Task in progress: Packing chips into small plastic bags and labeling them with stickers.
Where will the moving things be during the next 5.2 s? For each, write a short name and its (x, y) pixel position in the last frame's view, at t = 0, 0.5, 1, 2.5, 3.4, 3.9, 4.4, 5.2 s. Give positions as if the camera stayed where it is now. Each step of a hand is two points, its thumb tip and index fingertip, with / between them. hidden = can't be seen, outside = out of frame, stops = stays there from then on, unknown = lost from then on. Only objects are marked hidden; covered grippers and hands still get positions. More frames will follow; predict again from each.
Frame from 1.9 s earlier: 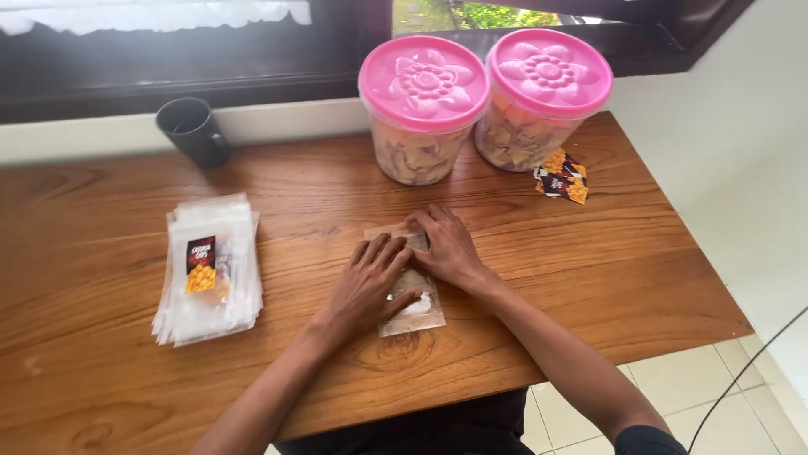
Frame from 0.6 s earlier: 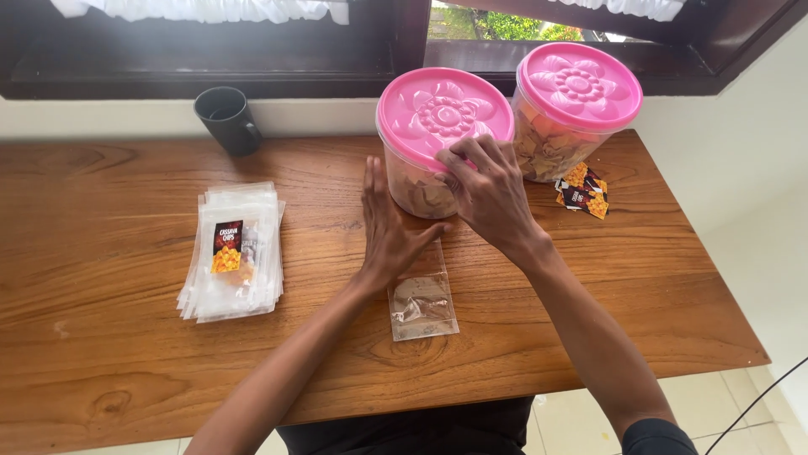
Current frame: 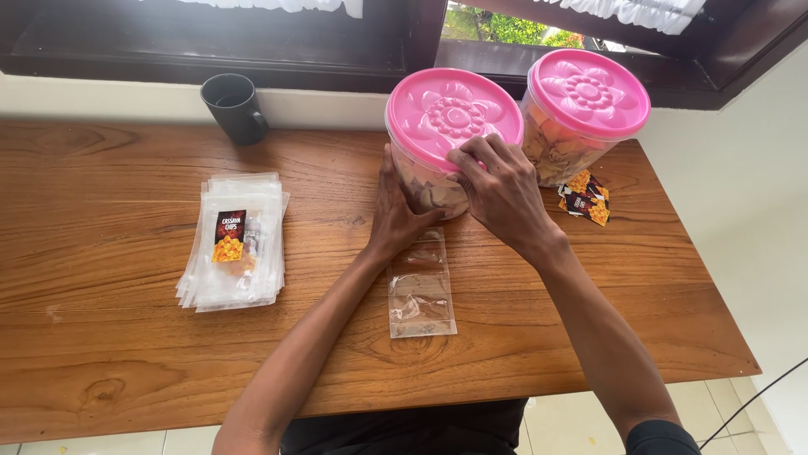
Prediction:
clear plastic tub of chips: (443, 167) (441, 167) (438, 163) (444, 156) (391, 137) (373, 136) (375, 126) (376, 125)
pink flower-pattern lid: (454, 118) (454, 117) (452, 100) (519, 114) (485, 175) (462, 162) stops
left hand: (453, 216)/(386, 145) (452, 213)/(386, 146) (447, 212)/(386, 150) (462, 208)/(381, 131) (421, 165)/(347, 114) (401, 169)/(311, 99) (396, 159)/(300, 99) (410, 250)/(391, 226)
right hand: (446, 171)/(449, 159) (450, 169)/(452, 158) (449, 135)/(456, 122) (544, 169)/(545, 159) (501, 215)/(499, 209) (465, 204)/(468, 197) (462, 205)/(467, 193) (428, 251)/(436, 242)

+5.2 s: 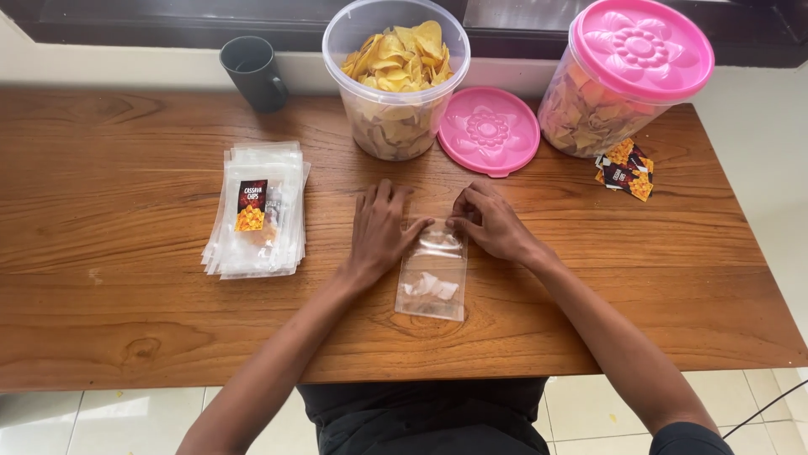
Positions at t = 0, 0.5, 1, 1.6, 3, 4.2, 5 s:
small clear plastic bag: (433, 268) (401, 204) (412, 195) (406, 187) (420, 182) (432, 201) (449, 205)
left hand: (431, 223)/(412, 197) (453, 210)/(437, 205) (441, 211)/(436, 219) (449, 218)/(430, 199) (442, 226)/(442, 230) (465, 243)/(453, 217) (411, 225)/(408, 176)
right hand: (450, 223)/(458, 215) (440, 215)/(444, 210) (441, 226)/(438, 211) (443, 224)/(441, 221) (443, 211)/(447, 225) (447, 222)/(442, 206) (467, 222)/(465, 207)

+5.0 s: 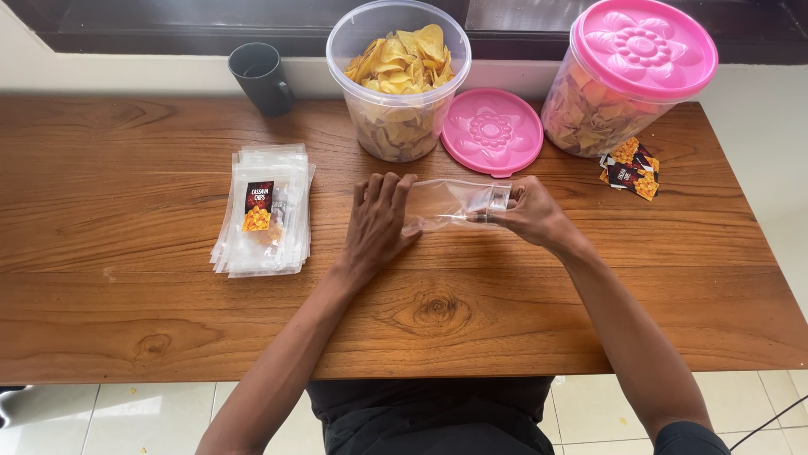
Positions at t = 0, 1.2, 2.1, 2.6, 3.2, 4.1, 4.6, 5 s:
small clear plastic bag: (453, 205) (405, 200) (407, 197) (403, 193) (397, 198) (394, 222) (398, 202) (398, 204)
round yellow chip: hidden hidden (445, 44) (433, 148) (389, 192) (385, 211) (383, 220) (383, 223)
left hand: (416, 225)/(412, 176) (430, 209)/(390, 165) (430, 209)/(387, 150) (426, 204)/(378, 149) (427, 205)/(377, 152) (424, 224)/(403, 164) (427, 205)/(381, 152) (430, 204)/(382, 153)
right hand: (470, 221)/(468, 206) (424, 60)/(436, 49) (466, 45)/(460, 36) (458, 140)/(448, 139) (412, 166)/(410, 171) (403, 249)/(395, 227) (389, 72)/(390, 46) (390, 60)/(396, 60)

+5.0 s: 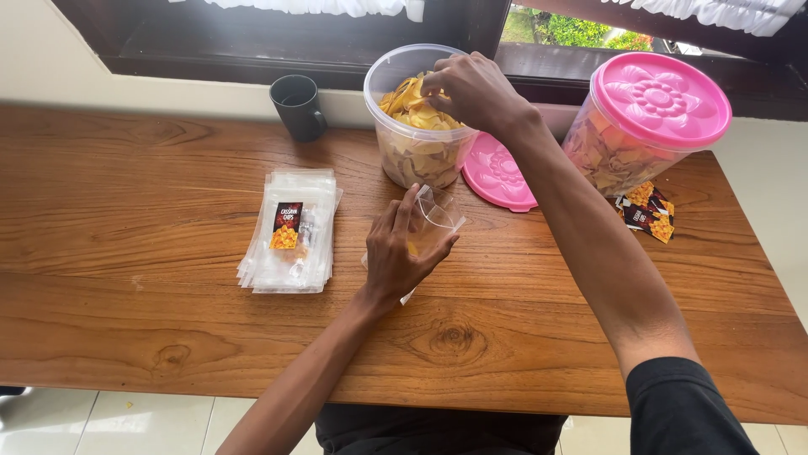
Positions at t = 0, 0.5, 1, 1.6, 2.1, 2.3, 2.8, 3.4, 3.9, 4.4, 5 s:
round yellow chip: (436, 94) (460, 89) (474, 67) (434, 216) (414, 243) (416, 251) (412, 241) (412, 242) (408, 240) hidden hidden
oval yellow chip: hidden hidden hidden hidden hidden hidden hidden (429, 112) (451, 141) (416, 229) (417, 236)
right hand: (424, 100)/(429, 100) (473, 79)/(469, 76) (490, 67)/(489, 64) (441, 205)/(446, 197) (437, 227)/(429, 236) (430, 248)/(427, 251) (432, 106)/(431, 101) (423, 115)/(419, 107) (455, 139)/(453, 122) (426, 196)/(420, 199) (427, 218)/(432, 236)

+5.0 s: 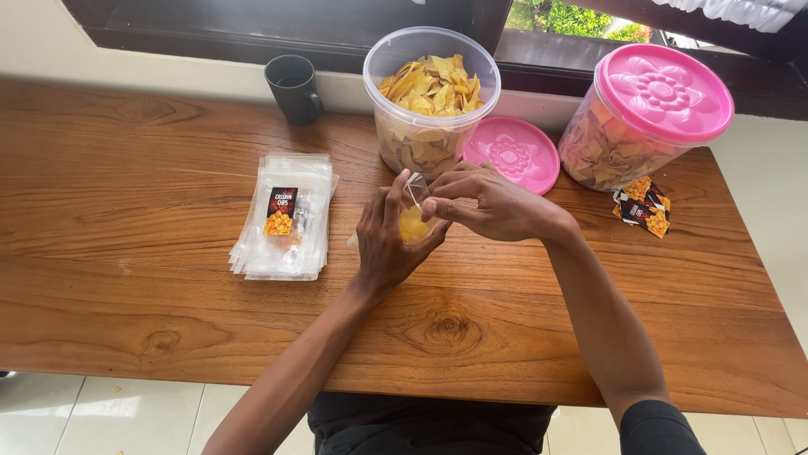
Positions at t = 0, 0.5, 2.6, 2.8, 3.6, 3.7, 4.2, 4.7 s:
small clear plastic bag: (412, 220) (416, 225) (410, 231) (412, 227) (412, 205) (408, 204) (400, 205) (406, 208)
oval yellow chip: (413, 224) (414, 230) (402, 240) (404, 237) (404, 216) stops
right hand: (424, 206)/(429, 224) (425, 205)/(435, 241) (435, 217)/(426, 223) (440, 215)/(430, 222) (425, 145)/(417, 150) (431, 79)/(428, 87) (426, 93)/(403, 79) (412, 70)/(408, 78)

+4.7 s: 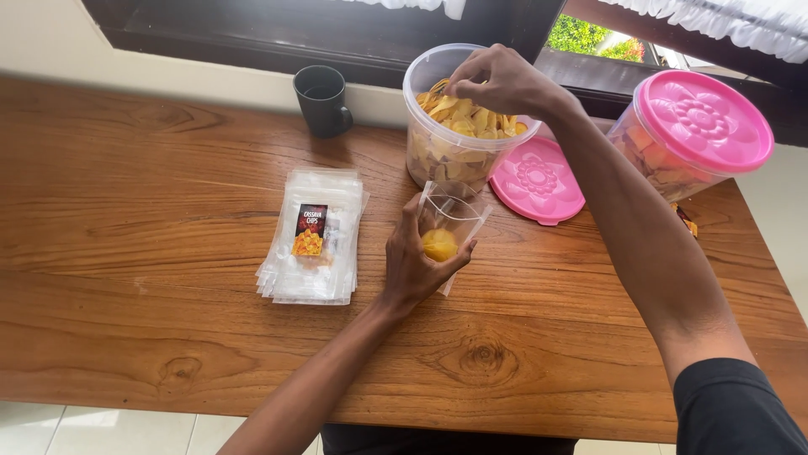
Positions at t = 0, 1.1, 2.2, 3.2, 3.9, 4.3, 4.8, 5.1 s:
small clear plastic bag: (447, 233) (447, 232) (451, 238) (456, 241) (461, 247) stops
bunch of long yellow chips: hidden (468, 70) (462, 202) (470, 221) (475, 238) (477, 238) (473, 242) (475, 248)
left hand: (474, 245)/(429, 198) (476, 247)/(423, 191) (476, 257)/(427, 194) (477, 258)/(431, 197) (481, 262)/(439, 203) (481, 263)/(440, 203) (482, 269)/(443, 205) (482, 265)/(446, 207)
right hand: (454, 88)/(447, 97) (479, 66)/(481, 52) (461, 196)/(454, 167) (487, 191)/(465, 197) (482, 218)/(460, 201) (493, 229)/(476, 210) (481, 227)/(464, 210) (486, 228)/(471, 220)

